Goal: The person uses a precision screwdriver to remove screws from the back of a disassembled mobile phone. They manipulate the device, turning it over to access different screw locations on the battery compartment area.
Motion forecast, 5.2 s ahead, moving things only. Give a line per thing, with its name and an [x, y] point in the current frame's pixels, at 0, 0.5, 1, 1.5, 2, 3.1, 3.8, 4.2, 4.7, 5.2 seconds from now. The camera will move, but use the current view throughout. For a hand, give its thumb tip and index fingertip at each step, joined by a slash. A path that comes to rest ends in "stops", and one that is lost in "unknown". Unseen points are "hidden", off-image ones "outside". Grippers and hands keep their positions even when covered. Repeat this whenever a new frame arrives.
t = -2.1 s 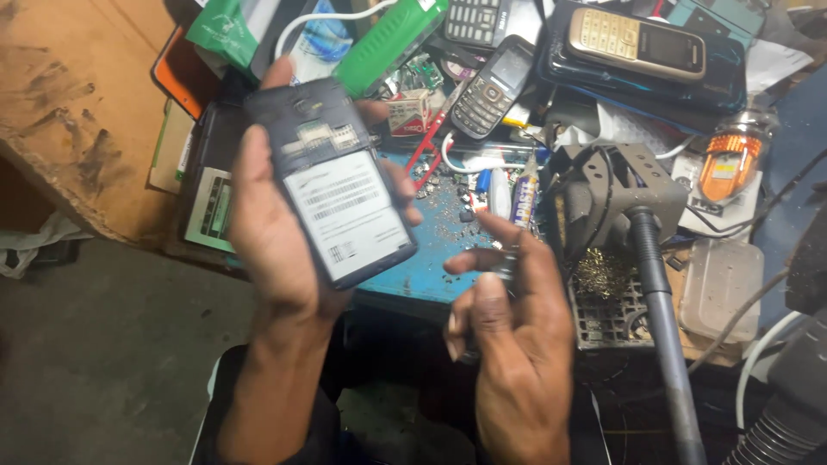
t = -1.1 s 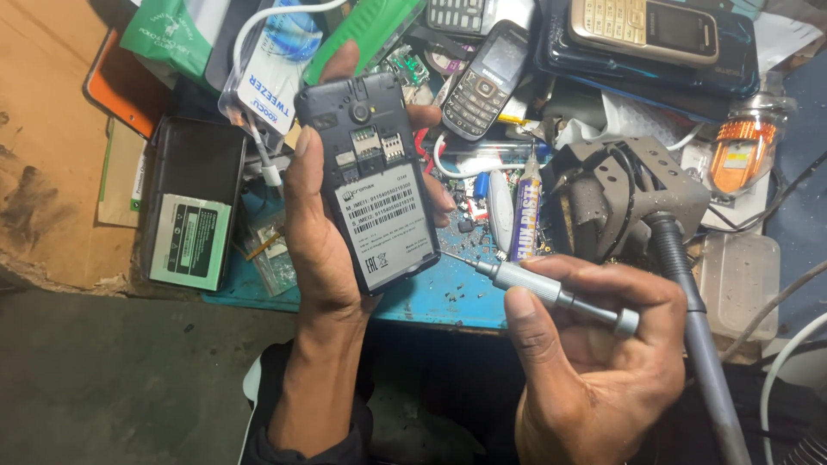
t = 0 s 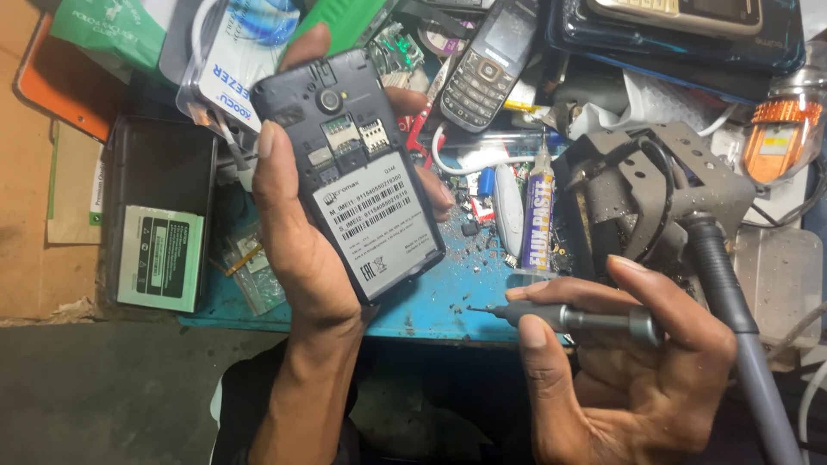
black smartphone with back cover removed: [348, 174] [351, 183] [349, 193] [348, 196] [361, 207] [364, 210] [371, 213] [378, 223] [386, 229] [386, 229]
silver precision screwdriver: [569, 319] [551, 330] [552, 342] [561, 342] [555, 336] [555, 337] [556, 337] [560, 335] [577, 337] [578, 334]
left hand: [262, 128]/[323, 48] [262, 141]/[328, 59] [257, 154]/[325, 65] [253, 156]/[323, 72] [273, 164]/[340, 82] [280, 164]/[343, 80] [331, 160]/[294, 119] [342, 177]/[309, 142] [457, 250]/[455, 205] [463, 315]/[475, 264]
right hand: [540, 312]/[635, 264] [519, 325]/[593, 275] [518, 337]/[588, 308] [521, 335]/[606, 309] [517, 325]/[592, 298] [520, 322]/[599, 291] [518, 320]/[598, 296] [523, 321]/[607, 297] [546, 319]/[641, 310] [550, 321]/[642, 312]

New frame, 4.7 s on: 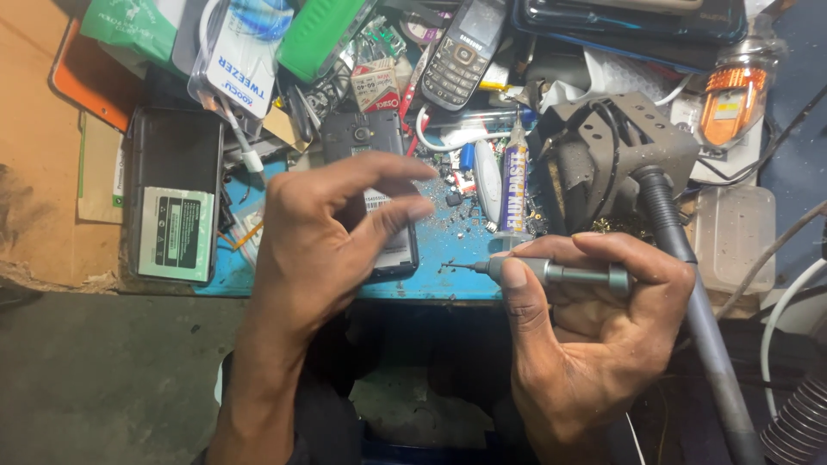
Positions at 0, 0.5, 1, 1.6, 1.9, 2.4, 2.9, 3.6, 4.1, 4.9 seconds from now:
silver precision screwdriver: [541, 271] [543, 270] [551, 271] [556, 271] [559, 270] [531, 284] [522, 276] [525, 276] stops
left hand: [436, 202]/[433, 163] [445, 265]/[454, 218] [448, 271]/[460, 226] [452, 270]/[468, 210] [457, 263]/[480, 201] [443, 223]/[438, 152] [430, 197]/[413, 126] [434, 197]/[415, 133] [437, 198]/[418, 136] [432, 192]/[416, 129]
right hand: [515, 258]/[593, 242] [519, 261]/[596, 246] [531, 259]/[614, 236] [536, 259]/[618, 240] [538, 259]/[621, 239] [508, 274]/[592, 255] [511, 281]/[587, 283] [520, 279]/[577, 277] [516, 279]/[577, 277] [521, 279]/[583, 273]

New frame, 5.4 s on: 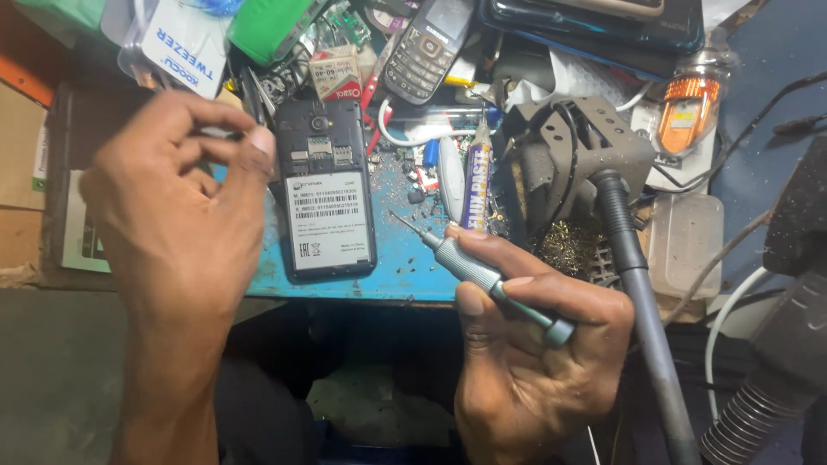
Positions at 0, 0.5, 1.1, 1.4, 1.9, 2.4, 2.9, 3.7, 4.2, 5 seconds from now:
black smartphone with back cover removed: [326, 189] [325, 196] [321, 173] [284, 150] [290, 157] [292, 158] [302, 159] [310, 163] [315, 167] [318, 169]
silver precision screwdriver: [483, 276] [478, 275] [494, 279] [477, 281] [442, 276] [438, 274] [438, 275] [432, 284] [426, 290] [425, 293]
left hand: [261, 136]/[247, 126] [315, 198]/[264, 149] [310, 159]/[280, 119] [266, 141]/[231, 111] [274, 147]/[241, 111] [278, 147]/[246, 115] [288, 152]/[251, 111] [297, 159]/[263, 121] [302, 162]/[272, 125] [305, 162]/[276, 116]
right hand: [473, 285]/[534, 286] [469, 283]/[522, 284] [484, 280]/[548, 269] [465, 280]/[522, 262] [432, 280]/[470, 267] [426, 278]/[463, 263] [422, 275]/[457, 262] [408, 285]/[437, 272] [402, 278]/[429, 266] [389, 278]/[416, 267]

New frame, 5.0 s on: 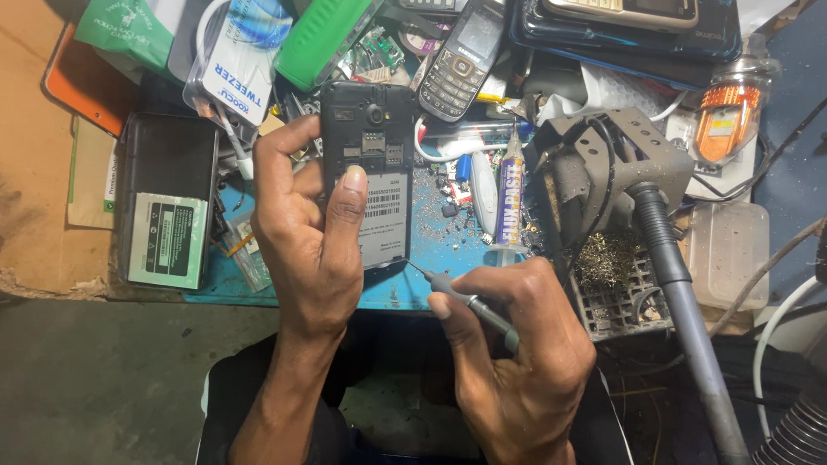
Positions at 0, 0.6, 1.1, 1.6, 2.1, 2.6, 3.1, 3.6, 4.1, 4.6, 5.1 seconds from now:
black smartphone with back cover removed: [367, 177] [359, 175] [360, 175] [350, 169] [342, 170] [336, 166] [341, 170] [338, 170] [344, 171] [346, 174] [293, 153]
left hand: [353, 170]/[327, 126] [348, 170]/[316, 126] [348, 170]/[313, 133] [339, 172]/[297, 130] [328, 173]/[284, 136] [325, 172]/[281, 138] [330, 175]/[283, 140] [327, 176]/[282, 141] [333, 175]/[285, 136] [331, 174]/[288, 137] [293, 157]/[244, 108]
right hand: [431, 284]/[460, 275] [435, 296]/[446, 288] [427, 301]/[458, 280] [440, 305]/[452, 287] [438, 289]/[457, 284] [438, 301]/[452, 284] [438, 285]/[452, 284] [436, 297]/[456, 283] [435, 297]/[447, 283] [440, 287]/[460, 276] [453, 300]/[481, 288]

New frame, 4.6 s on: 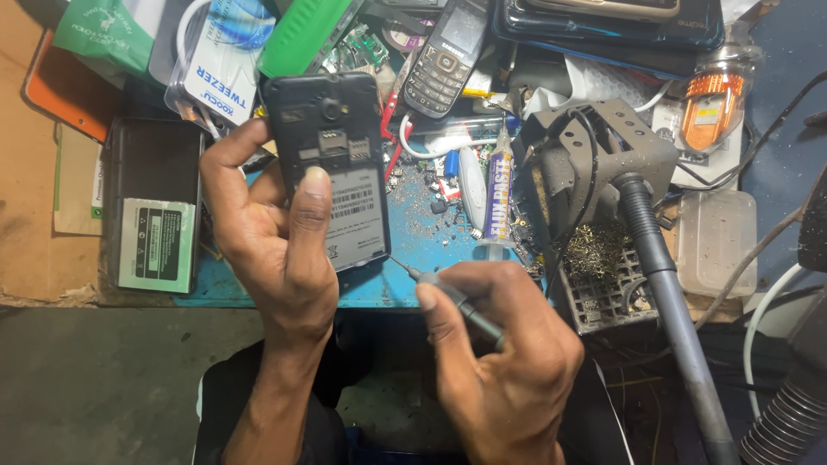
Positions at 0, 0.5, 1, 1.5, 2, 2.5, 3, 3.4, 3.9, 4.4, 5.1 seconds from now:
black smartphone with back cover removed: [329, 173] [276, 154] [282, 159] [289, 160] [289, 162] [319, 167] [329, 171] [324, 167] [322, 178] [315, 171] [297, 172]
silver precision screwdriver: [450, 297] [465, 291] [448, 288] [441, 288] [439, 290] [437, 303] [436, 299] [433, 299] [439, 301] [435, 297] [512, 280]
left hand: [313, 174]/[270, 138] [275, 158]/[225, 110] [287, 163]/[232, 103] [297, 160]/[227, 92] [299, 170]/[224, 97] [327, 180]/[254, 92] [339, 181]/[284, 103] [332, 177]/[311, 113] [331, 186]/[318, 123] [327, 180]/[308, 115] [307, 182]/[221, 103]
right hand: [428, 284]/[447, 273] [440, 296]/[466, 284] [424, 298]/[438, 279] [421, 295]/[427, 281] [421, 293]/[427, 282] [411, 293]/[422, 287] [413, 297]/[426, 282] [411, 300]/[424, 289] [410, 286]/[433, 291] [413, 284]/[428, 282] [487, 277]/[552, 247]

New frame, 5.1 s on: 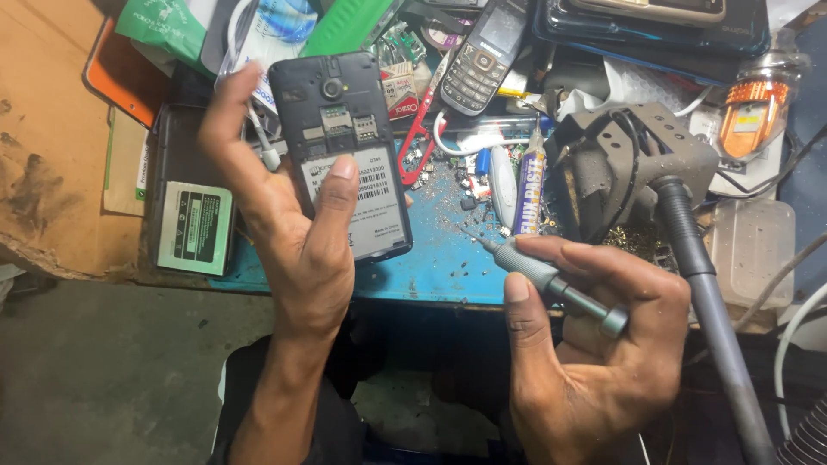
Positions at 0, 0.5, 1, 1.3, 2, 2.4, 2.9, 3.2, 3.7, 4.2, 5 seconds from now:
black smartphone with back cover removed: [341, 158] [364, 188] [361, 183] [364, 182] [380, 178] [392, 185] [388, 186] [389, 187] [390, 187] [389, 185] [357, 165]
silver precision screwdriver: [543, 275] [524, 296] [517, 320] [518, 316] [522, 286] [521, 268] [518, 267] [516, 266] [517, 264] [522, 260] [547, 268]
left hand: [349, 168]/[277, 87] [369, 190]/[384, 172] [368, 181]/[380, 165] [369, 184]/[381, 170] [403, 202]/[420, 195] [427, 217]/[430, 205] [421, 209]/[423, 202] [421, 210]/[426, 206] [424, 210]/[426, 204] [416, 204]/[426, 183] [357, 170]/[310, 108]
right hand: [517, 271]/[585, 245] [507, 294]/[550, 268] [498, 319]/[524, 307] [500, 314]/[524, 302] [512, 292]/[554, 281] [510, 272]/[555, 261] [510, 272]/[556, 261] [509, 272]/[555, 261] [507, 270]/[553, 258] [513, 265]/[561, 253] [538, 271]/[595, 259]

